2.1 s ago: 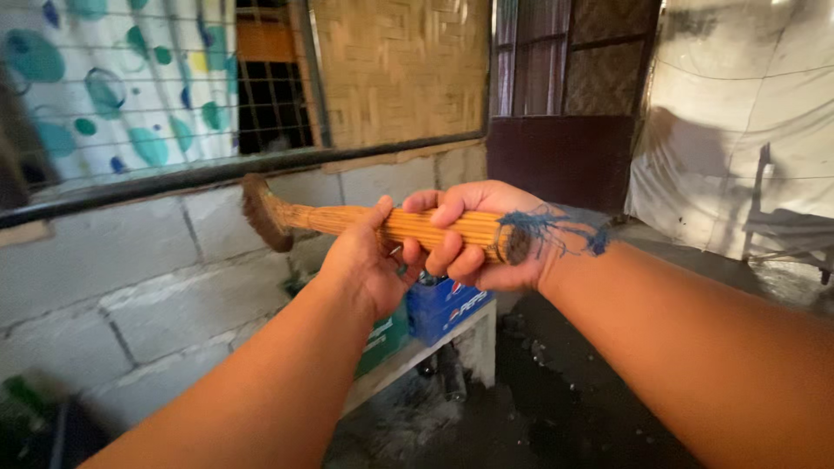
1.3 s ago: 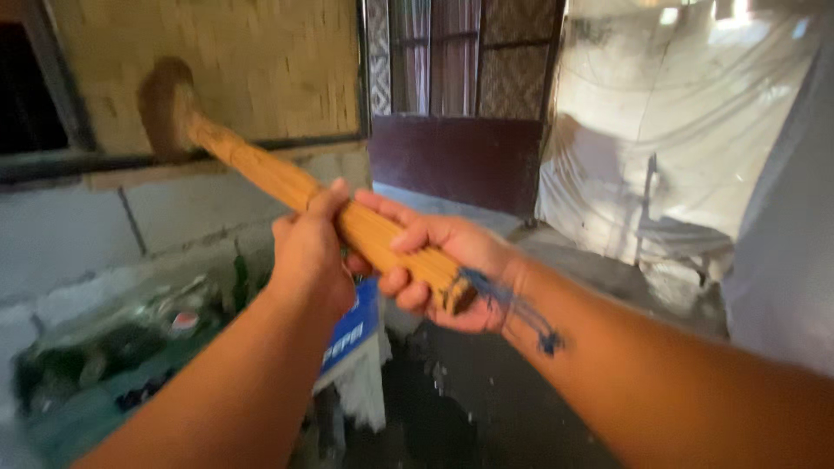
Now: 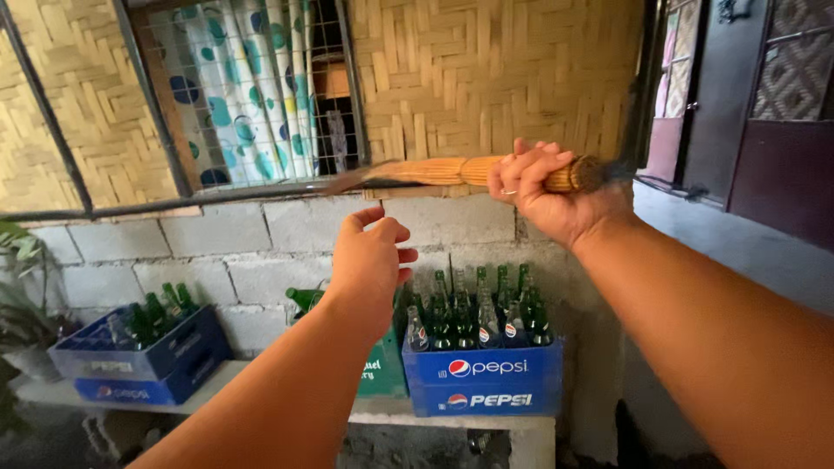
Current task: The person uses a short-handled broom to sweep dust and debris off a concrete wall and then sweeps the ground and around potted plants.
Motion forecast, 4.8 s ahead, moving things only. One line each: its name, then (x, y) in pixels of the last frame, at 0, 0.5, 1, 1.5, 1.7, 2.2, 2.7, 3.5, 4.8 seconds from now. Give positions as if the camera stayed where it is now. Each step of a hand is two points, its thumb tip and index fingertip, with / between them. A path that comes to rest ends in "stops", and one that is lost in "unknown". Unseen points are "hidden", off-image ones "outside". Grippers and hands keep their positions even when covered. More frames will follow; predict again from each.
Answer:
short-handled broom with blue string: (450, 171) (561, 180) (690, 156) (488, 112) (682, 92) (504, 91) (496, 188) (477, 210) (581, 275)
left hand: (397, 232)/(385, 212) (410, 224)/(398, 205) (406, 219)/(395, 200) (428, 203)/(422, 181) (439, 206)/(441, 187) (457, 204)/(454, 182) (465, 216)/(460, 197) (478, 270)/(472, 248) (447, 292)/(454, 285)
right hand: (585, 144)/(539, 149) (555, 175)/(562, 161) (600, 178)/(607, 157) (539, 143)/(533, 122) (587, 120)/(599, 107) (548, 111)/(543, 87) (533, 198)/(529, 182) (557, 200)/(548, 199) (557, 267)/(565, 266)

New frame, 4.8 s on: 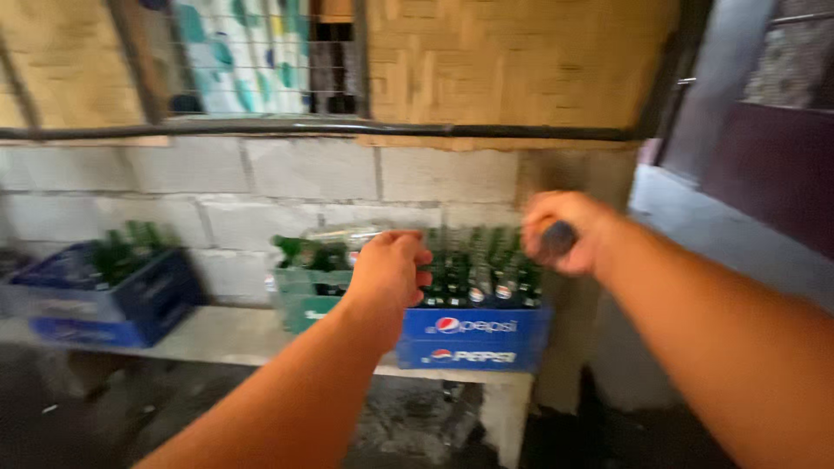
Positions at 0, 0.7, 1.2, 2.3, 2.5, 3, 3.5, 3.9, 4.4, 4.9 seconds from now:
short-handled broom with blue string: (554, 224) (265, 191) (575, 234) (620, 251) (625, 289) (460, 293) (499, 171) (532, 166) (580, 175) (549, 141)
left hand: (418, 242)/(425, 234) (327, 197)/(330, 200) (578, 215)/(575, 235) (615, 233)/(619, 258) (635, 274)/(639, 296) (521, 332)/(434, 270) (471, 207)/(411, 193) (465, 187)/(445, 172) (473, 195)/(468, 186) (466, 183)/(465, 176)
right hand: (530, 215)/(538, 215) (545, 258)/(523, 244) (771, 260)/(736, 233) (718, 247)/(694, 236) (682, 264)/(660, 284) (554, 420)/(546, 443) (542, 189)/(512, 191) (557, 180)/(532, 152) (581, 156)/(585, 158) (548, 115)/(549, 121)

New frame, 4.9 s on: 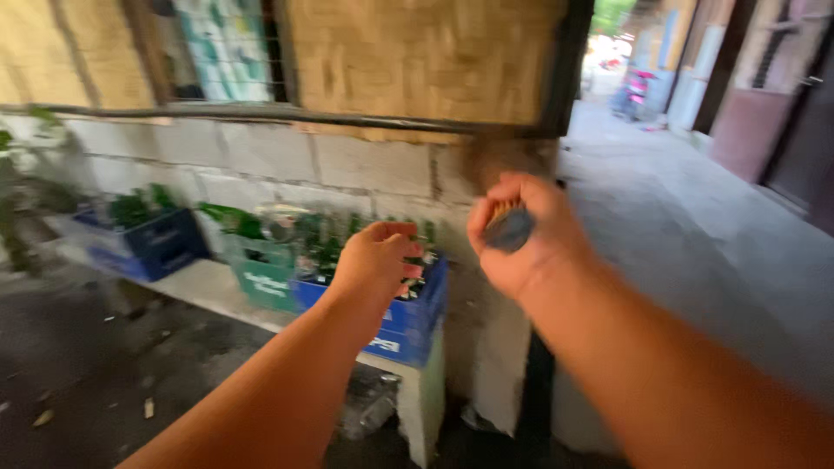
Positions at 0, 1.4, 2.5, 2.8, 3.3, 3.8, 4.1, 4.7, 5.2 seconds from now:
short-handled broom with blue string: (503, 208) (493, 208) (485, 257) (519, 164) (505, 163) (526, 270) (540, 157) (495, 181) (505, 193)
left hand: (408, 243)/(416, 230) (426, 237)/(437, 233) (418, 257)/(428, 246) (424, 266)/(435, 249) (422, 272)/(431, 254) (417, 272)/(428, 257) (423, 285)/(433, 267) (431, 297)/(440, 279) (438, 302)/(445, 286)
right hand: (502, 177)/(507, 183) (526, 217)/(526, 204) (512, 282)/(509, 267) (524, 277)/(522, 262) (521, 250)/(519, 232) (546, 282)/(548, 280) (535, 246)/(535, 231) (519, 272)/(513, 253) (530, 273)/(531, 261)

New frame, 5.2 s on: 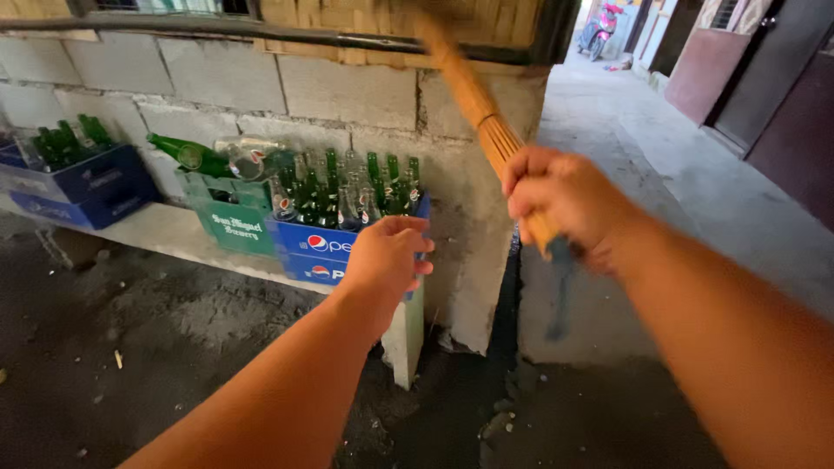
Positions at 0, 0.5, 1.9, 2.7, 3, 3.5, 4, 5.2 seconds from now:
short-handled broom with blue string: (487, 124) (533, 196) outside outside outside outside (471, 105) (498, 12)
left hand: (416, 243)/(424, 228) (454, 235)/(465, 220) outside outside/(436, 10) outside/(430, 1) outside/(429, 9) (436, 4)/(414, 26) (445, 24)/(419, 32)
right hand: (511, 209)/(512, 197) (582, 252)/(570, 238) outside (533, 15)/(525, 5) (517, 44)/(505, 36) outside (494, 101)/(481, 110) (480, 22)/(479, 26)

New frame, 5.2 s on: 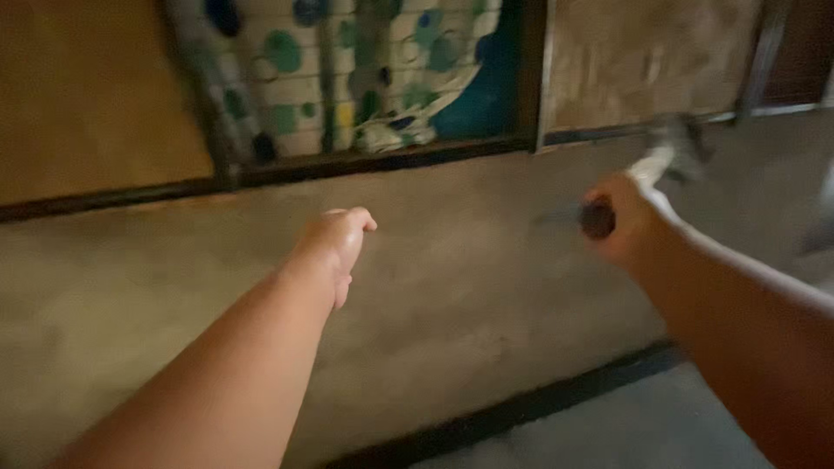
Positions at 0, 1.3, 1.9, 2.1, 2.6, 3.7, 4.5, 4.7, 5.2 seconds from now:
short-handled broom with blue string: (645, 173) (619, 199) (764, 165) (789, 160) (799, 124) (817, 163) outside outside outside
left hand: (374, 219)/(361, 217) (524, 199)/(503, 198) (627, 166)/(615, 157) (661, 166)/(650, 157) (671, 120)/(633, 109) (761, 187)/(707, 180) outside outside outside
right hand: (589, 189)/(594, 193) (609, 233)/(600, 220) (753, 191)/(759, 183) (796, 176)/(801, 177) outside outside outside outside outside

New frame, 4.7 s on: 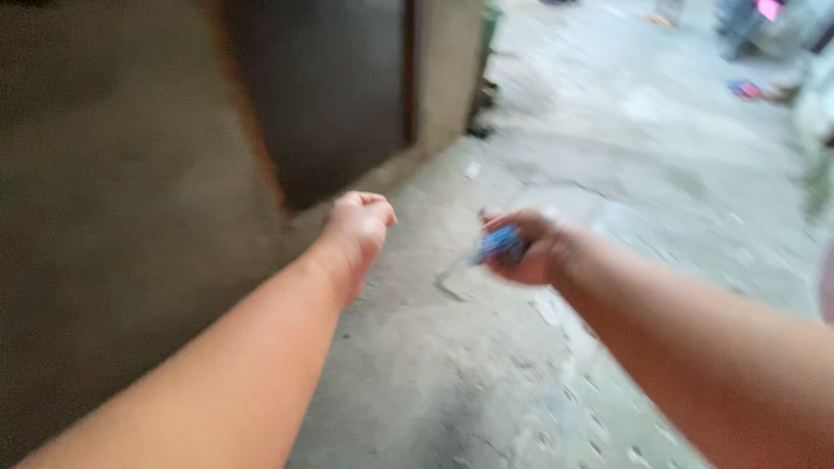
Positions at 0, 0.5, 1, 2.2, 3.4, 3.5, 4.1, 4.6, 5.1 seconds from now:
short-handled broom with blue string: (495, 250) (551, 319) (514, 275) (632, 232) (497, 205) (511, 181) (506, 196) (488, 147) (477, 202)
left hand: (398, 220)/(394, 208) (408, 247)/(411, 246) (433, 247)/(436, 245) (522, 197)/(521, 204) (525, 200)/(531, 201) (527, 190)/(529, 195) (502, 186)/(502, 195) (484, 185)/(484, 192) (468, 194)/(469, 201)
right hand: (486, 222)/(485, 221) (545, 291)/(540, 294) (538, 291)/(532, 299) (622, 241)/(625, 241) (533, 191)/(526, 197) (538, 185)/(522, 186) (525, 193)/(513, 193) (491, 162)/(484, 157) (496, 181)/(486, 183)

